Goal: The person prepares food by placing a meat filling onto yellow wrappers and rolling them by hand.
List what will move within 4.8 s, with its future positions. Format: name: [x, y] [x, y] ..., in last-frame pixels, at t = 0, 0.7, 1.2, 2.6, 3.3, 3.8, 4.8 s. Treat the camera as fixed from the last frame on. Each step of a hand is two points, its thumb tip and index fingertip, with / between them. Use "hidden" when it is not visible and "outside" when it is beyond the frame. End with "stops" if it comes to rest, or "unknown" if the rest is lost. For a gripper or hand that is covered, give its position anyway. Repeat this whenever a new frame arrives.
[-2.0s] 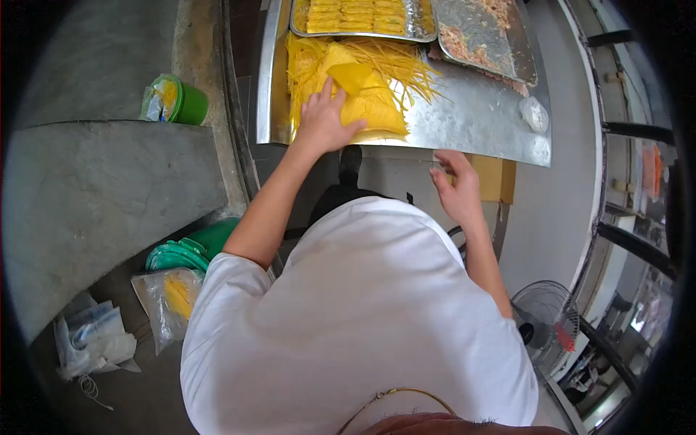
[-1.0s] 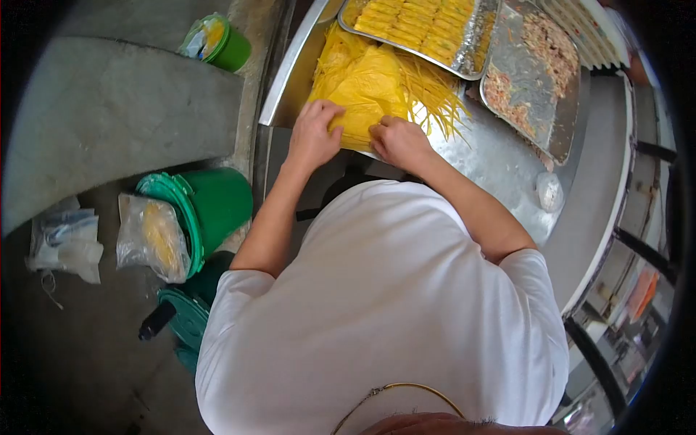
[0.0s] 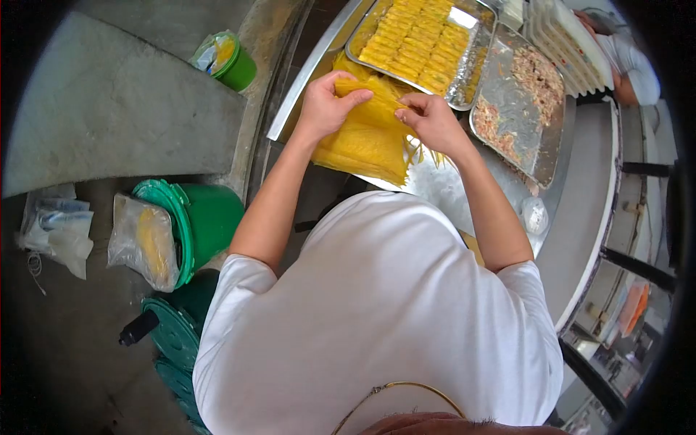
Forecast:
stack of triangular yellow wrappers: [373, 103] [430, 117] [434, 140] [426, 112] [417, 139] [424, 142] [422, 145]
left hand: [367, 97]/[359, 85] [432, 97]/[429, 91] [441, 105]/[440, 99] [402, 96]/[409, 83] [398, 105]/[404, 91] [406, 109]/[411, 98] [417, 104]/[423, 94]
right hand: [396, 114]/[396, 109] [453, 96]/[456, 85] [459, 110]/[456, 108] [473, 103]/[468, 94] [444, 116]/[441, 107] [444, 125]/[441, 116] [462, 128]/[463, 132]

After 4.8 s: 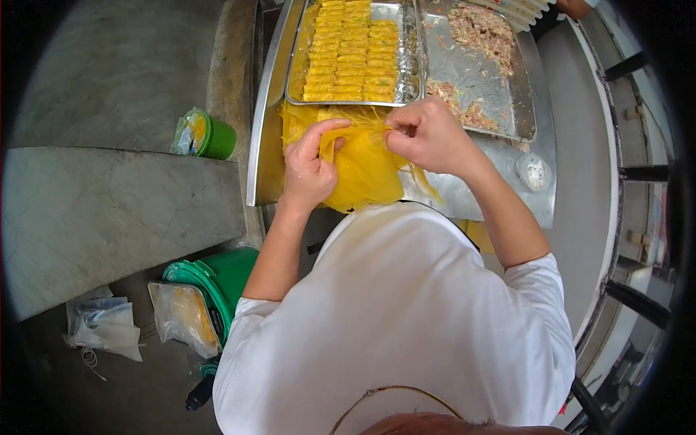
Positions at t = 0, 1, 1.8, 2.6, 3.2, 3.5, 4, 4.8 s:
stack of triangular yellow wrappers: [361, 169] [281, 204] [299, 203] [351, 160] [384, 162] [350, 155] stops
torn yellow wrapper strip: [422, 176] [440, 110] hidden hidden hidden hidden hidden hidden
left hand: [340, 134]/[342, 122] [247, 193]/[249, 185] [304, 170]/[304, 165] [376, 130]/[374, 120] [361, 168]/[364, 162] [327, 163]/[326, 155] [326, 160]/[325, 156] [330, 153]/[323, 145]
right hand: [394, 135]/[399, 136] [440, 92]/[437, 92] [315, 110]/[316, 103] [429, 180]/[432, 160] [406, 160]/[400, 157] [383, 157]/[387, 156] [386, 158]/[392, 160] [477, 170]/[473, 171]

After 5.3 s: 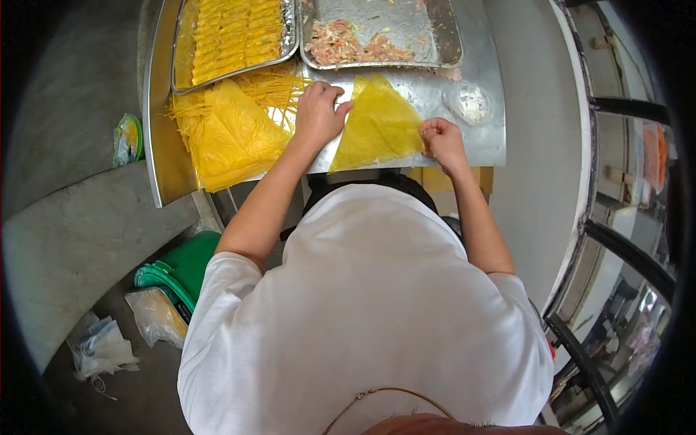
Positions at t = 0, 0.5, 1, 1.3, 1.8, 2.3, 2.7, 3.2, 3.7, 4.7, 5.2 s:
yellow spring roll wrapper: hidden [371, 107] [243, 132] stops
portion of meat filling: hidden hidden hidden hidden hidden [380, 54] [373, 55] [378, 75] [364, 136] [371, 135] [371, 135]
left hand: [351, 106]/[341, 92] [345, 94]/[344, 93] [210, 111]/[202, 101] [218, 116]/[204, 105] [311, 130]/[312, 116] [344, 154]/[346, 139] [346, 152]/[343, 135] [345, 151]/[345, 139] [343, 153]/[340, 139] stops
right hand: [424, 131]/[420, 130] [427, 136]/[425, 137] [422, 119]/[420, 122] [430, 124]/[432, 115] [417, 113]/[412, 99] [372, 52]/[375, 53] [376, 57]/[380, 58] [378, 62]/[368, 71] [373, 134]/[373, 129] [377, 110]/[378, 103] [411, 56]/[405, 59]

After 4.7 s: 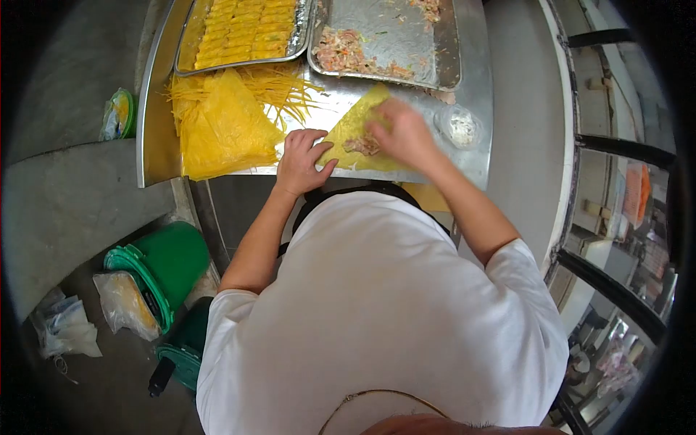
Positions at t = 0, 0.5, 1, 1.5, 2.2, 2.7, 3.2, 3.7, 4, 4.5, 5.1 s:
left hand: [333, 161]/[330, 146] [333, 161]/[329, 147] [333, 161]/[329, 147] [333, 161]/[329, 148] [333, 162]/[330, 147] [332, 161]/[329, 147] [332, 159]/[328, 145] [330, 149]/[324, 140] [335, 149]/[327, 146] [332, 156]/[327, 158] [364, 160]/[359, 151]
right hand: [372, 122]/[374, 115] [412, 75]/[405, 77] [361, 140]/[360, 138] [386, 139]/[377, 133] [371, 143]/[372, 138] [416, 93]/[410, 92] [430, 75]/[427, 59] [409, 141]/[414, 137] [404, 151]/[408, 153] [401, 159]/[404, 161] [393, 159]/[394, 158]

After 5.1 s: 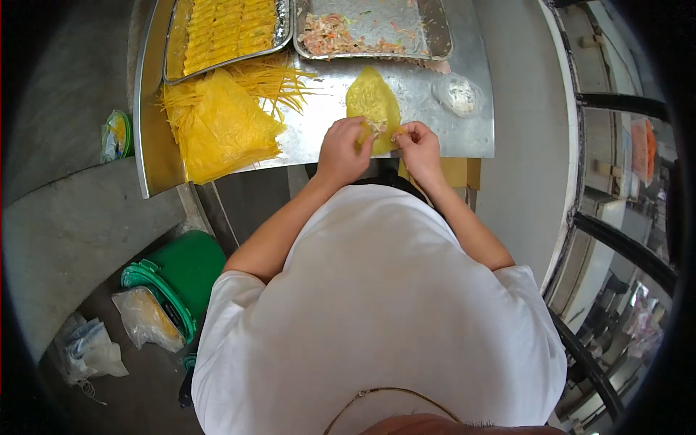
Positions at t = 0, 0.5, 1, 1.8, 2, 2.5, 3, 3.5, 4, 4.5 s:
yellow spring roll wrapper: [372, 112] [366, 117] [363, 119] [371, 136] [372, 124] [374, 118] [375, 112] [381, 115] [385, 121] [380, 121]
left hand: [366, 138]/[360, 131] [366, 161]/[361, 131] [359, 163]/[357, 123] [352, 157]/[367, 142] [357, 144]/[364, 132] [365, 142]/[367, 128] [366, 128]/[368, 116] [369, 132]/[370, 117] [371, 138]/[373, 123] [370, 138]/[372, 123]
right hand: [396, 134]/[396, 133] [371, 141]/[368, 132] [369, 147]/[365, 138] [386, 159]/[377, 141] [380, 148]/[378, 135] [376, 141]/[376, 130] [377, 132]/[378, 121] [478, 105]/[483, 90] [477, 114]/[466, 95] [435, 119]/[413, 96]

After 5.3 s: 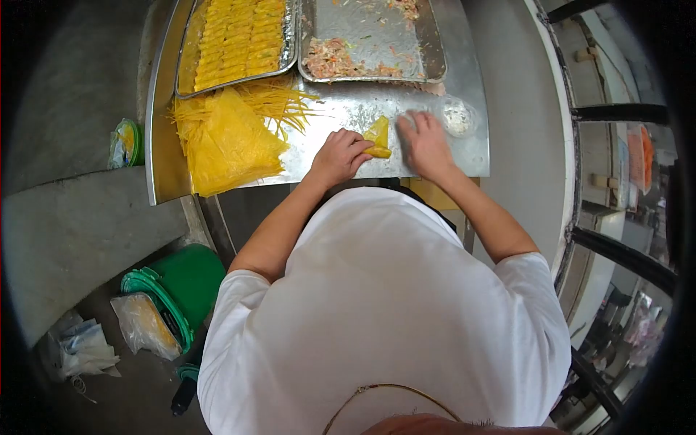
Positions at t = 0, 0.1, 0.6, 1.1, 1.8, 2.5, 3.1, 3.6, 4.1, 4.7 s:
yellow spring roll wrapper: [377, 141] [376, 141] [377, 135] [382, 123] [370, 119] outside outside outside outside hidden
left hand: [370, 158]/[372, 146] [369, 157]/[372, 145] [371, 142]/[372, 130] [376, 127]/[380, 112] [303, 130]/[296, 114] [245, 139]/[235, 126] [246, 140]/[237, 126] [245, 139]/[237, 127] [247, 141]/[237, 128] [246, 137]/[243, 133]
right hand: [409, 139]/[402, 118] [388, 161]/[380, 141] [384, 144]/[384, 131] [388, 132]/[388, 114] [379, 125]/[371, 113] outside outside outside outside [364, 98]/[359, 93]

